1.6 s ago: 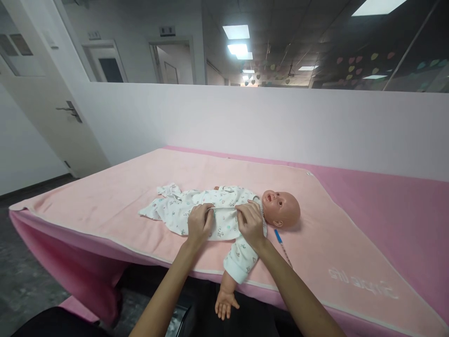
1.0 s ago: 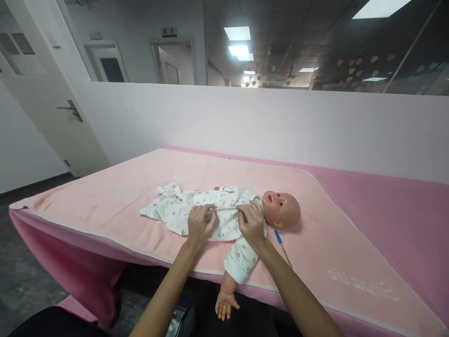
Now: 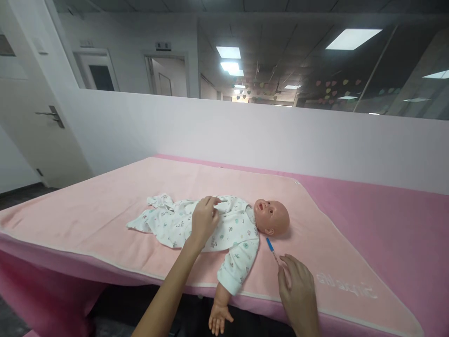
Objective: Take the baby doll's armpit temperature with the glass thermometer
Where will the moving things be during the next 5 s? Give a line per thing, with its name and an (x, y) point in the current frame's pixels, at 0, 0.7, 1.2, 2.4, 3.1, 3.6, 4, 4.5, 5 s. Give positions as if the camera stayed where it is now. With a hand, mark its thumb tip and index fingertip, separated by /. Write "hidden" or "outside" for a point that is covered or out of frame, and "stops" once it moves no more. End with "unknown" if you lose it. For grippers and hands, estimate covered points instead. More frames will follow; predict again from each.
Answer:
glass thermometer with blue end: (276, 257) (276, 257) (277, 258) (267, 219) hidden hidden hidden hidden hidden
left hand: (214, 208)/(221, 203) (239, 207)/(235, 212) (241, 223)/(238, 216) (238, 184)/(234, 184) (249, 188)/(244, 195) (236, 186)/(233, 188) (232, 196)/(225, 203) (233, 198)/(223, 206) (232, 199)/(222, 202)
right hand: (282, 269)/(280, 260) (285, 277)/(283, 270) (284, 277)/(283, 269) (282, 228)/(278, 225) (244, 202)/(247, 195) (261, 203)/(256, 202) (273, 199)/(269, 201) (286, 202)/(279, 204) (279, 199)/(272, 201)

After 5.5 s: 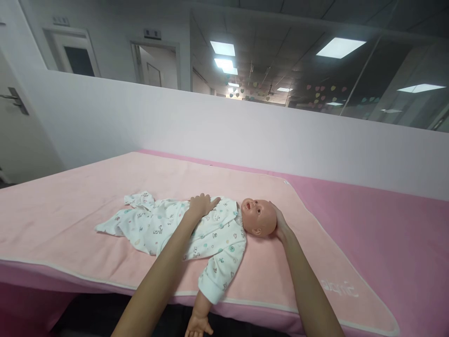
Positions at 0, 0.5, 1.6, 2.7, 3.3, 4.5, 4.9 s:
left hand: (219, 199)/(209, 202) (219, 199)/(209, 202) (219, 199)/(209, 202) (219, 199)/(209, 201) (218, 193)/(217, 197) (222, 190)/(220, 194) (217, 218)/(214, 220)
right hand: (267, 202)/(253, 206) (260, 204)/(258, 201) (276, 197)/(274, 192) (271, 200)/(266, 197) (269, 200)/(261, 203) (221, 202)/(222, 196) (275, 191)/(272, 195)

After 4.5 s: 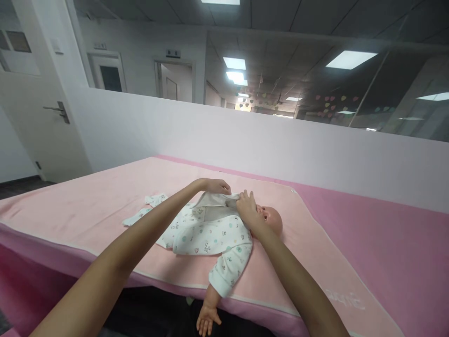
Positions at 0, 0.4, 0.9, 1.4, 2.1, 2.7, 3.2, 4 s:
glass thermometer with blue end: hidden (262, 196) (261, 206) (277, 269) stops
left hand: (232, 195)/(230, 199) (227, 220)/(224, 222) (243, 213)/(241, 218) (240, 217)/(243, 220) (236, 209)/(238, 207) (237, 214)/(240, 213) stops
right hand: (231, 206)/(232, 200) (281, 198)/(277, 201) (283, 215)/(280, 212) (287, 278)/(291, 275) (241, 219)/(237, 213) stops

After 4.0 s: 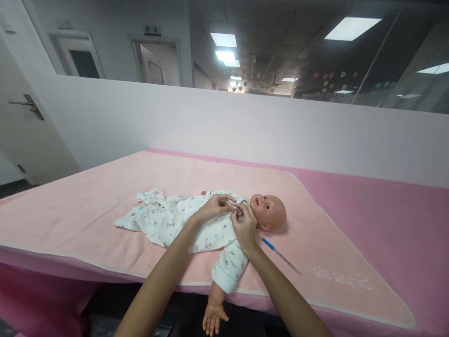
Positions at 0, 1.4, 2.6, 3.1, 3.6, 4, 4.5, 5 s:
left hand: (235, 208)/(237, 203) (235, 205)/(236, 202) (219, 209)/(225, 205) (218, 209)/(223, 209) (218, 214)/(224, 211) (218, 213)/(219, 215) (219, 211)/(219, 213) (204, 221)/(206, 216)
right hand: (238, 210)/(234, 207) (242, 209)/(239, 206) (225, 212)/(221, 211) (224, 211)/(221, 212) (224, 211)/(220, 212) (223, 211)/(220, 212) (224, 212)/(221, 211) (224, 217)/(217, 213)

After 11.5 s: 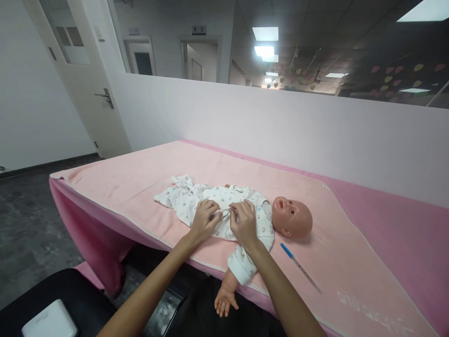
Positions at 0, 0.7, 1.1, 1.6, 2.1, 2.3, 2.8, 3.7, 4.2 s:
glass thermometer with blue end: (300, 267) (300, 267) (300, 267) (300, 267) (302, 266) (316, 260) (304, 245) (339, 221) (349, 227)
left hand: (222, 211)/(220, 217) (225, 213)/(228, 212) (226, 218)/(230, 218) (217, 209)/(215, 208) (255, 195)/(255, 193) (265, 201)/(262, 205) (262, 206)/(262, 208) stops
right hand: (234, 210)/(228, 209) (235, 207)/(233, 209) (236, 206)/(235, 208) (261, 224)/(261, 216) (327, 289)/(324, 288) (337, 268)/(333, 266) (311, 240)/(314, 247) (330, 213)/(329, 230) (323, 193)/(301, 226)

